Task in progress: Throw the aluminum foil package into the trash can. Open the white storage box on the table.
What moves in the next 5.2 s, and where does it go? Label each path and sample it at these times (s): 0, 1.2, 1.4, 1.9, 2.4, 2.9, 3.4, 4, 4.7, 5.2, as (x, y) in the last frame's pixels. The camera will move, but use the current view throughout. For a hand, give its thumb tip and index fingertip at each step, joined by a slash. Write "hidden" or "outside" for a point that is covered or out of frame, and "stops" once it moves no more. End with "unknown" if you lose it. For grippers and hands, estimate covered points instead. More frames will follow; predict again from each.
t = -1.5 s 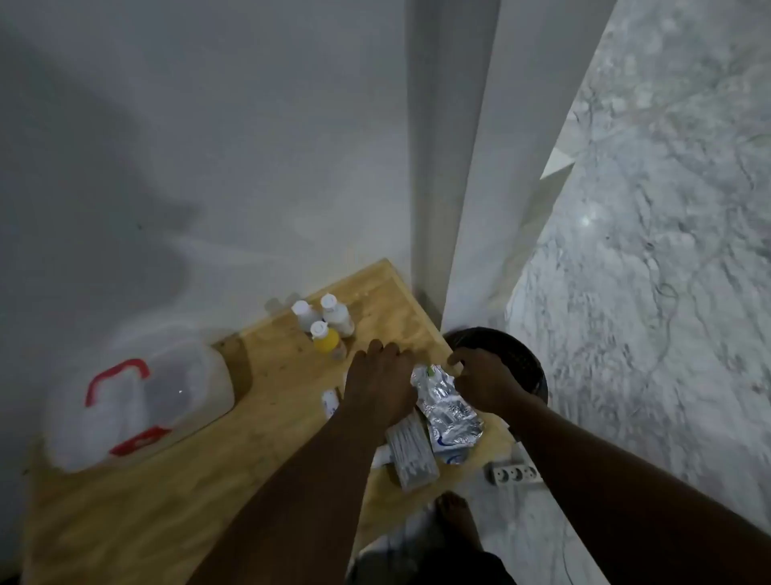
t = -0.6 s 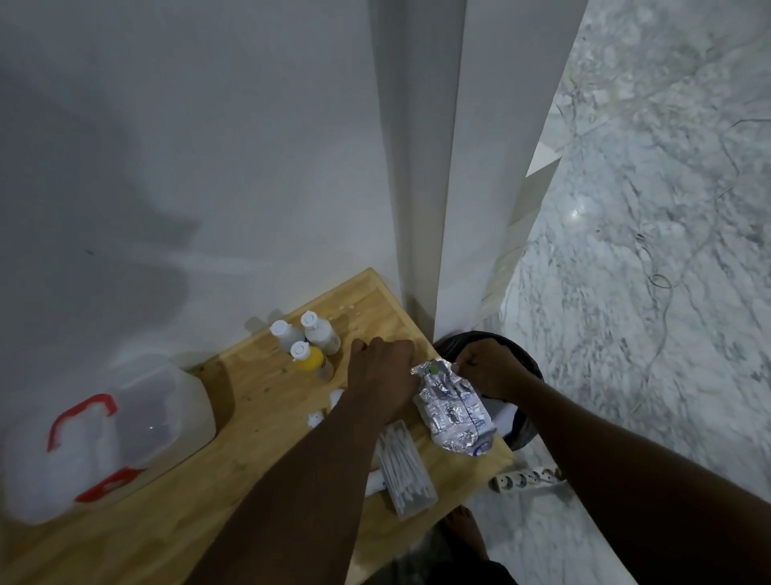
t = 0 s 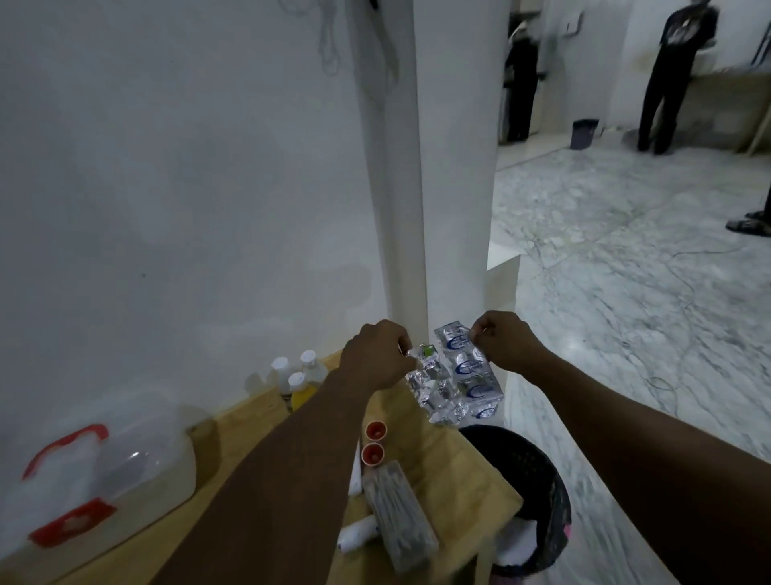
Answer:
crinkled silver foil pack: (434, 386) (508, 452) (505, 449) (516, 506) hidden hidden hidden hidden hidden hidden
foil strip with blue print: (470, 372) (548, 443) (536, 452) (526, 516) hidden hidden hidden hidden hidden hidden
white first aid box with clear lid: (90, 501) (90, 501) (90, 501) (90, 501) (90, 501) (90, 501) (103, 511) (105, 557) outside outside
left hand: (419, 364)/(408, 356) (499, 420)/(497, 407) (497, 422)/(496, 411) (512, 428)/(496, 408) (348, 424)/(335, 419) outside (28, 579)/outside (77, 584)/(9, 526) outside outside/(6, 518)
right hand: (470, 334)/(475, 341) (561, 427)/(556, 423) (549, 439)/(544, 435) (537, 420)/(537, 418) (394, 398)/(389, 399) (88, 499)/(127, 503) (112, 473)/(146, 487) (131, 478)/(144, 478) (65, 450)/(97, 411) (133, 405)/(163, 369)

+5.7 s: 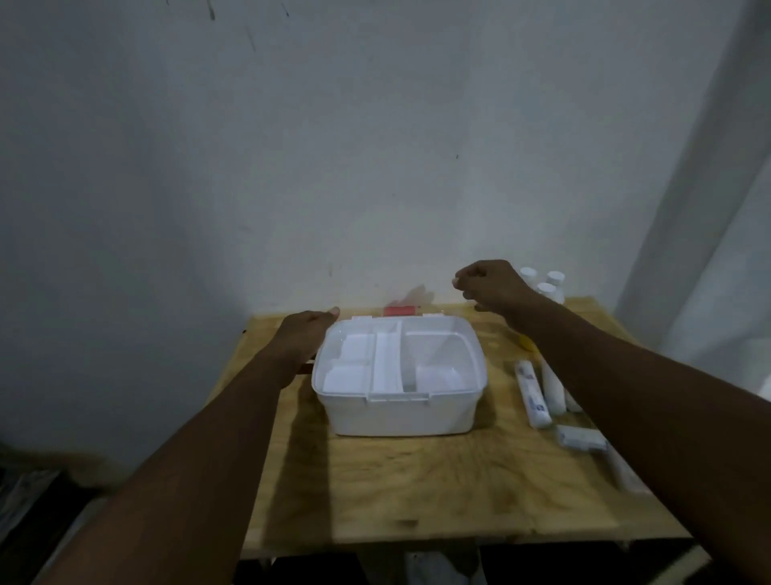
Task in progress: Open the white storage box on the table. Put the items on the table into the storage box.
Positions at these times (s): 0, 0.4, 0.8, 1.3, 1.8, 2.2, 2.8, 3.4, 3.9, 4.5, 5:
white first aid box with clear lid: (400, 376) (409, 393) (416, 396) (438, 396) stops
short wrapped gauze roll: (581, 438) (581, 438) (582, 441) (446, 319) (361, 393) (391, 380) stops
long white bandage roll: (531, 393) (531, 393) (531, 393) (531, 393) (531, 393) (531, 393) (531, 400) (432, 347) (418, 356) (430, 363) (430, 363)
left hand: (336, 305)/(337, 318) (334, 341)/(337, 338) (325, 351)/(329, 347) (326, 357)/(340, 363) (337, 360)/(348, 367) (346, 351)/(358, 356) (346, 347)/(359, 357) (353, 343)/(365, 352) (354, 341)/(367, 349) (356, 338)/(365, 352) (410, 294)/(409, 289)
right hand: (455, 282)/(454, 285) (535, 349)/(537, 355) (568, 440)/(566, 418) (438, 327)/(438, 309) (370, 384)/(348, 368) (503, 329)/(511, 336) (516, 373)/(531, 369) (418, 324)/(431, 308) (416, 342)/(425, 337) (496, 301)/(495, 301) (624, 365)/(616, 363)

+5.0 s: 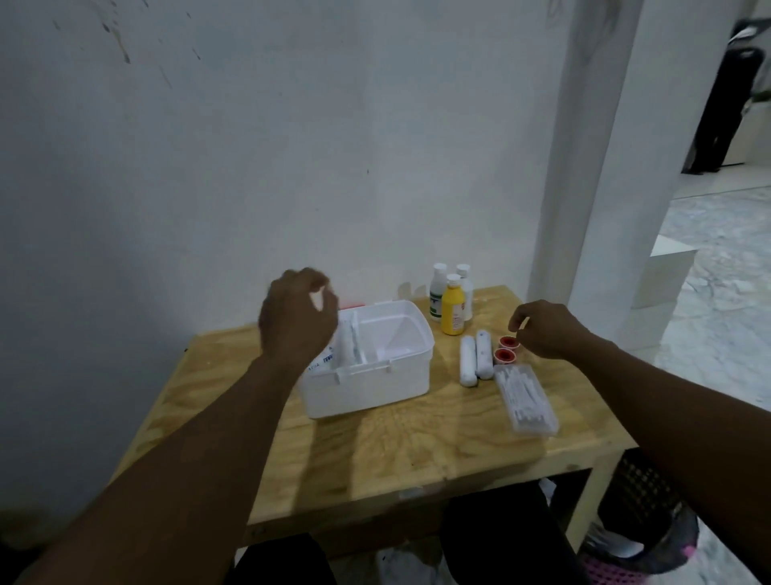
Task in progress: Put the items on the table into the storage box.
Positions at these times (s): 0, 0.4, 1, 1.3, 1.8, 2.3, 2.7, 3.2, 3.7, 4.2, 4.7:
red tape spool: (505, 357) (487, 332) (459, 292) (444, 270) (300, 318) (305, 339) (304, 340) (304, 340) (310, 341) stops
red tape spool: (510, 344) (498, 347) (532, 327) (479, 268) (322, 314) (318, 333) (318, 334) (318, 335) (331, 333) stops
clear cotton swab case: (526, 399) (526, 399) (526, 399) (526, 399) (526, 399) (526, 399) (526, 399) (526, 399) (526, 399) (529, 411) (529, 345)
left hand: (327, 291)/(328, 288) (487, 347)/(480, 340) (511, 330)/(495, 329) (443, 264)/(432, 269) (297, 313)/(297, 318) (303, 341)/(304, 341) (298, 337)/(301, 336) (297, 337)/(300, 338) (291, 338)/(288, 338) (302, 343)/(298, 341) (298, 344)/(302, 348)
right hand: (519, 335)/(514, 334) (498, 355)/(488, 350) (525, 330)/(532, 329) (470, 267)/(480, 271) (317, 316)/(322, 310) (317, 329)/(312, 328) (316, 327)/(315, 324) (317, 328)/(317, 326) (414, 291)/(409, 290) (507, 398)/(543, 384) (507, 333)/(523, 323)

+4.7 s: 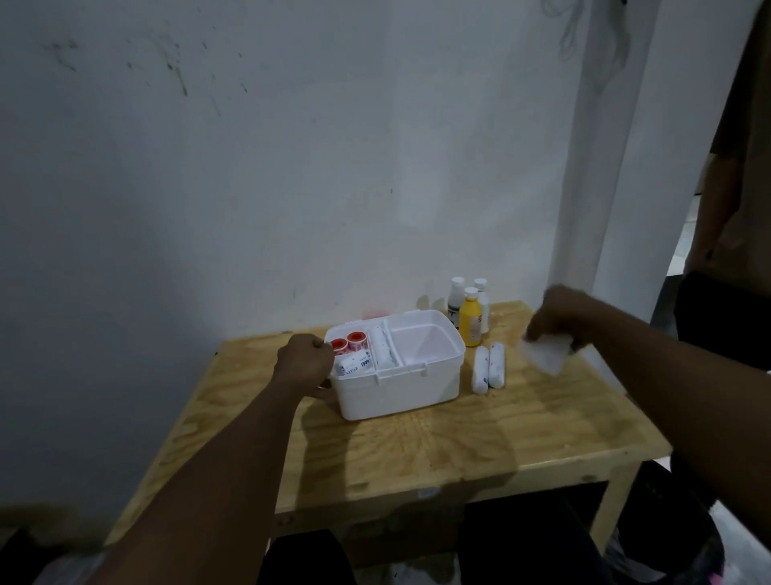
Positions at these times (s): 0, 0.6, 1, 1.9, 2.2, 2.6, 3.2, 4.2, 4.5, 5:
clear cotton swab case: (546, 351) (408, 334) (403, 348) hidden hidden (425, 355) stops
yellow bottle with white cap: (470, 317) (470, 317) (470, 317) (470, 317) (470, 317) (470, 317) (470, 317) (469, 315) (468, 319) (414, 279)
left hand: (326, 348)/(329, 352) (327, 349)/(329, 358) (327, 348)/(327, 358) (324, 350)/(327, 358) (324, 351)/(329, 359) (327, 346)/(326, 357) (342, 334)/(328, 339) (346, 325)/(333, 327) (336, 327)/(334, 328) (331, 328)/(333, 335)
right hand: (524, 343)/(540, 334) (398, 332)/(423, 314) (409, 365)/(420, 348) (386, 299)/(387, 349) (386, 294)/(372, 337) (430, 300)/(429, 313) (481, 301)/(487, 308) (472, 301)/(477, 285) (463, 311)/(468, 295) (412, 254)/(417, 249)

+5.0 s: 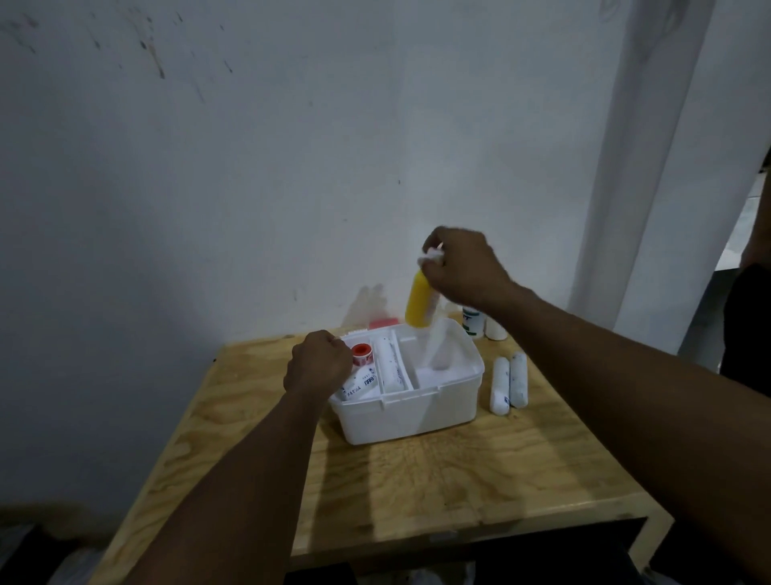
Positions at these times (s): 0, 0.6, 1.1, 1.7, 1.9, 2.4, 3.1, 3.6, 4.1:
long white bandage roll: (500, 385) (500, 385) (500, 385) (500, 385) (526, 401) (540, 380) (563, 343) (430, 361) (433, 383)
long white bandage roll: (519, 379) (519, 379) (519, 379) (519, 379) (539, 392) (568, 382) (588, 318) (461, 338) (452, 368)
yellow bottle with white cap: (424, 292) (408, 357) (423, 360) stops
left hand: (332, 339)/(335, 345) (331, 342)/(337, 347) (336, 332)/(332, 338) (511, 371)/(503, 357) (501, 395)/(493, 379) (513, 379)/(501, 389) (541, 327)/(535, 331) (415, 329)/(413, 331) (430, 369)/(434, 370)
right hand: (422, 258)/(427, 251) (403, 332)/(400, 318) (435, 297)/(438, 285) (526, 384)/(514, 373) (524, 392)/(517, 384) (556, 400)/(555, 385) (583, 294)/(581, 297) (451, 317)/(451, 301) (450, 365)/(443, 349)

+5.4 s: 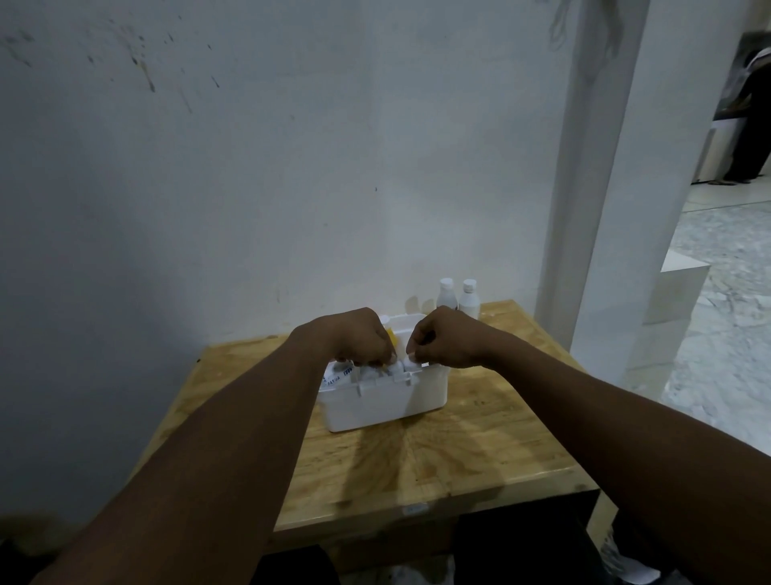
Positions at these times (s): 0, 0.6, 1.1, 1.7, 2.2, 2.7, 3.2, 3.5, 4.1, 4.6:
white bottle with green label: (447, 296) (447, 296) (447, 296) (447, 296) (447, 296) (447, 296) (451, 291) (453, 296) (408, 262) (388, 327)
plain white bottle: (470, 299) (470, 299) (470, 299) (470, 299) (470, 299) (470, 299) (472, 290) (477, 298) (448, 258) (418, 325)
left hand: (391, 362)/(389, 363) (391, 362)/(389, 364) (390, 360)/(387, 363) (395, 365)/(389, 365) (389, 360)/(385, 363) (424, 291)/(420, 274) (448, 296)/(447, 279) (456, 290)/(451, 277) (404, 233)/(396, 232) (389, 297)/(383, 291)
right hand: (415, 355)/(412, 355) (413, 347)/(406, 344) (410, 346)/(407, 341) (418, 352)/(404, 346) (415, 335)/(406, 339) (468, 282)/(469, 265) (469, 291)/(470, 281) (477, 293)/(476, 286) (447, 233)/(444, 225) (417, 299)/(412, 294)

